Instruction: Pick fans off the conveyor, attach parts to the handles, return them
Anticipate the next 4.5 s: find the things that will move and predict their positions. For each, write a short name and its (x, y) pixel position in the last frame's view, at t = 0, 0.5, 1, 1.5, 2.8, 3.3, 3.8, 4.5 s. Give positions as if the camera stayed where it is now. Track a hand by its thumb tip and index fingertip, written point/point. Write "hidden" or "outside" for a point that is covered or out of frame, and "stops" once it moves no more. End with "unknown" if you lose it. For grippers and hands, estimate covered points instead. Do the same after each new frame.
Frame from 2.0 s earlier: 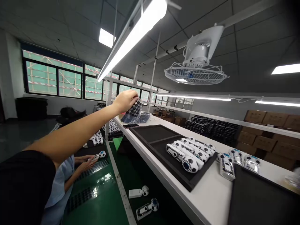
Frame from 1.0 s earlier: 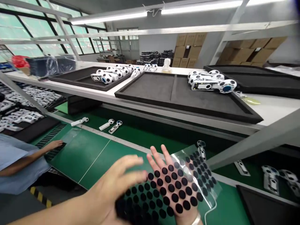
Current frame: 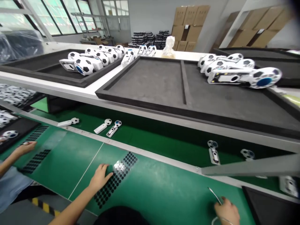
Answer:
white charging cable: (216, 197) (203, 205) (183, 218) outside hidden hidden hidden outside
soccer-ball handheld fan: (114, 129) (115, 132) (133, 172) (148, 208) (140, 177) (202, 156) stops
soccer-ball handheld fan: (103, 126) (103, 126) (103, 126) (103, 126) (103, 126) (121, 131) (141, 169) outside
left hand: (111, 172)/(109, 165) (120, 131)/(117, 128) (132, 185)/(133, 176) outside/(140, 217) (143, 189)/(142, 182) (129, 131)/(126, 128) (136, 184)/(141, 174) outside

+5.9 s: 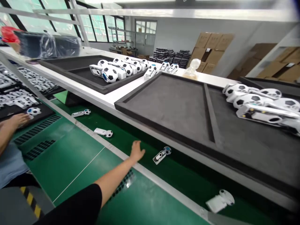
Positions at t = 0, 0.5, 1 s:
soccer-ball handheld fan: (104, 133) (111, 131) outside
left hand: (144, 146)/(141, 141) (115, 134)/(116, 130) (129, 198)/(145, 205)

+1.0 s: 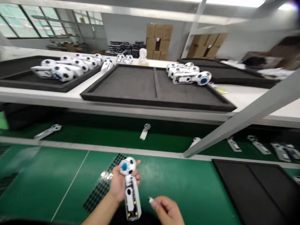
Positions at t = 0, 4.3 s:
soccer-ball handheld fan: (131, 187) (182, 142)
soccer-ball handheld fan: (48, 131) (118, 184)
left hand: (120, 163)/(135, 163) (125, 198)/(129, 181)

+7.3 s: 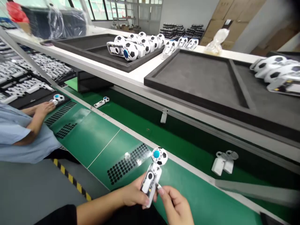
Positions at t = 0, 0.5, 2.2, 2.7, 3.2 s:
white charging cable: (159, 187) outside hidden hidden hidden
soccer-ball handheld fan: (153, 175) outside (178, 140) stops
soccer-ball handheld fan: (102, 102) (102, 102) (102, 102) (115, 119) (147, 160)
left hand: (149, 206)/(155, 183) outside (131, 124)/(129, 122) unknown
right hand: (159, 187)/(155, 200) outside unknown

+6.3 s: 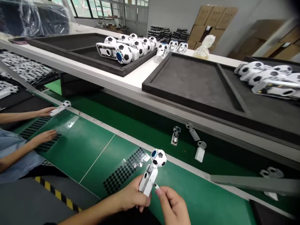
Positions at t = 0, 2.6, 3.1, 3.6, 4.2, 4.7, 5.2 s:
white charging cable: (157, 187) hidden hidden (160, 187) outside outside outside
soccer-ball handheld fan: (151, 174) hidden hidden (189, 145) stops
soccer-ball handheld fan: hidden hidden hidden (154, 178) (179, 210) (179, 214) (184, 222)

